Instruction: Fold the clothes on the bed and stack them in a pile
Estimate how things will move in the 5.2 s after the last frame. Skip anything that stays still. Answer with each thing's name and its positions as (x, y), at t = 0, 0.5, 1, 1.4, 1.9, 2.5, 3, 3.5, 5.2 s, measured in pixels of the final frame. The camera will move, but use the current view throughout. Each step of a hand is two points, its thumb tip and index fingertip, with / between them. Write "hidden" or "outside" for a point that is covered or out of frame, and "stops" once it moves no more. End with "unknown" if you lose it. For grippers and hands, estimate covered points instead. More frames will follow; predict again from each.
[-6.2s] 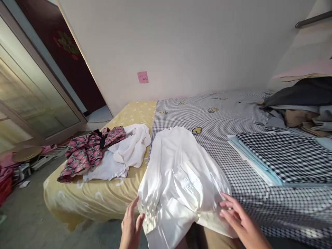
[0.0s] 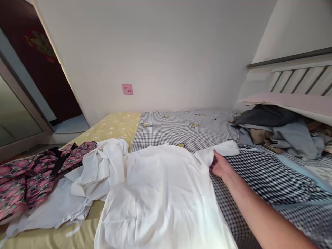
white long-sleeved dress: (163, 204) (144, 202) (149, 213) (154, 224) (154, 228) (154, 221) (151, 220) (150, 204) (146, 199)
right hand: (211, 149)/(211, 150) (142, 177)/(141, 163) (215, 216)/(209, 212) outside outside outside outside (180, 170)/(175, 169) (170, 172)/(169, 161)

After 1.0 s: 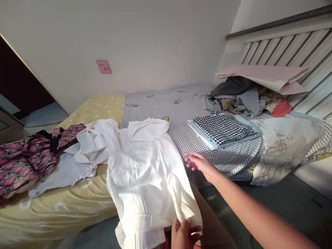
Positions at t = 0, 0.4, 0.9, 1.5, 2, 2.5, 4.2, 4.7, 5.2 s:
white long-sleeved dress: (143, 167) (150, 173) (151, 172) (150, 171) (147, 173) (145, 160) (141, 158) (145, 156) (146, 161)
right hand: (187, 155)/(184, 155) (190, 183)/(187, 179) (188, 181)/(180, 178) (193, 185)/(193, 185) (199, 190)/(194, 187) (164, 134)/(160, 135) (156, 139)/(155, 131) (154, 140)/(151, 138) (156, 142)/(152, 138)

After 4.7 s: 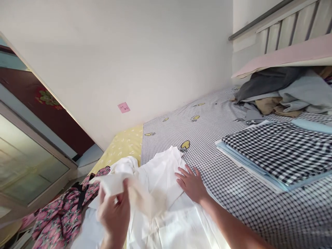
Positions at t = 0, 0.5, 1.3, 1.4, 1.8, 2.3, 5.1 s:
white long-sleeved dress: (169, 214) (173, 214) (171, 216) (172, 217) (170, 218) (170, 213) (199, 222)
left hand: (123, 183)/(120, 207) (162, 172)/(159, 165) (144, 196)/(147, 183) (152, 191)/(155, 176) (182, 186)/(179, 176) (118, 200)/(110, 188) unknown
right hand: (178, 179)/(174, 174) (182, 180)/(176, 174) (185, 177)/(179, 164) (185, 177)/(178, 165) (182, 179)/(178, 168) (180, 184)/(176, 177) (195, 172)/(191, 166)

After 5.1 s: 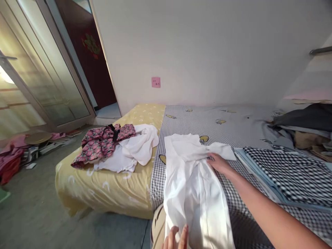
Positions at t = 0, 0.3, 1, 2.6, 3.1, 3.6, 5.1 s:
white long-sleeved dress: (195, 190) (196, 195) (196, 195) (196, 202) (192, 198) (194, 186) (194, 174)
right hand: (208, 158)/(205, 153) (198, 218)/(192, 205) (209, 242)/(202, 233) outside/(189, 237) outside/(190, 229) (221, 205)/(214, 205) (247, 126)/(250, 125)

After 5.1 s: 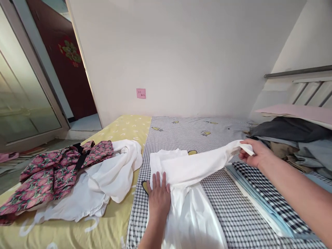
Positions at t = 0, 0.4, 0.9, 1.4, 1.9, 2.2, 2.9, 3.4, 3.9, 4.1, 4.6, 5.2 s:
white long-sleeved dress: (187, 204) (186, 206) (184, 206) (183, 204) (181, 210) (182, 228) outside outside (187, 245) (188, 248) outside (179, 212)
left hand: (165, 185)/(164, 173) (165, 184)/(163, 173) (164, 187)/(165, 174) (164, 186)/(164, 173) (162, 187)/(164, 174) (141, 211)/(149, 206) outside outside outside outside outside (163, 214)/(162, 215)
right hand: (236, 143)/(239, 141) (204, 140)/(204, 139) (179, 166)/(178, 160) (187, 155)/(183, 146) (182, 177)/(176, 169) outside/(220, 240) outside outside outside outside outside (212, 214)/(209, 219)

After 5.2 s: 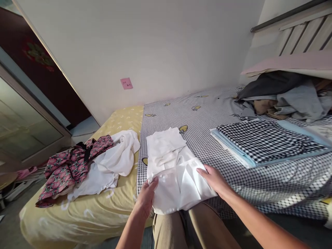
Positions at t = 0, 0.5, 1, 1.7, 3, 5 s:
white long-sleeved dress: (174, 173) (172, 171) (172, 169) (172, 169) (174, 170) (170, 163)
left hand: (159, 175)/(160, 177) (155, 171)/(152, 165) (177, 205)/(184, 206) (175, 190)/(177, 180) (143, 175)/(151, 168) (151, 154)/(150, 156)
right hand: (197, 167)/(197, 172) (188, 165)/(183, 164) (184, 167)/(183, 161) (183, 168)/(183, 162) (207, 176)/(189, 173) (184, 148)/(182, 140)

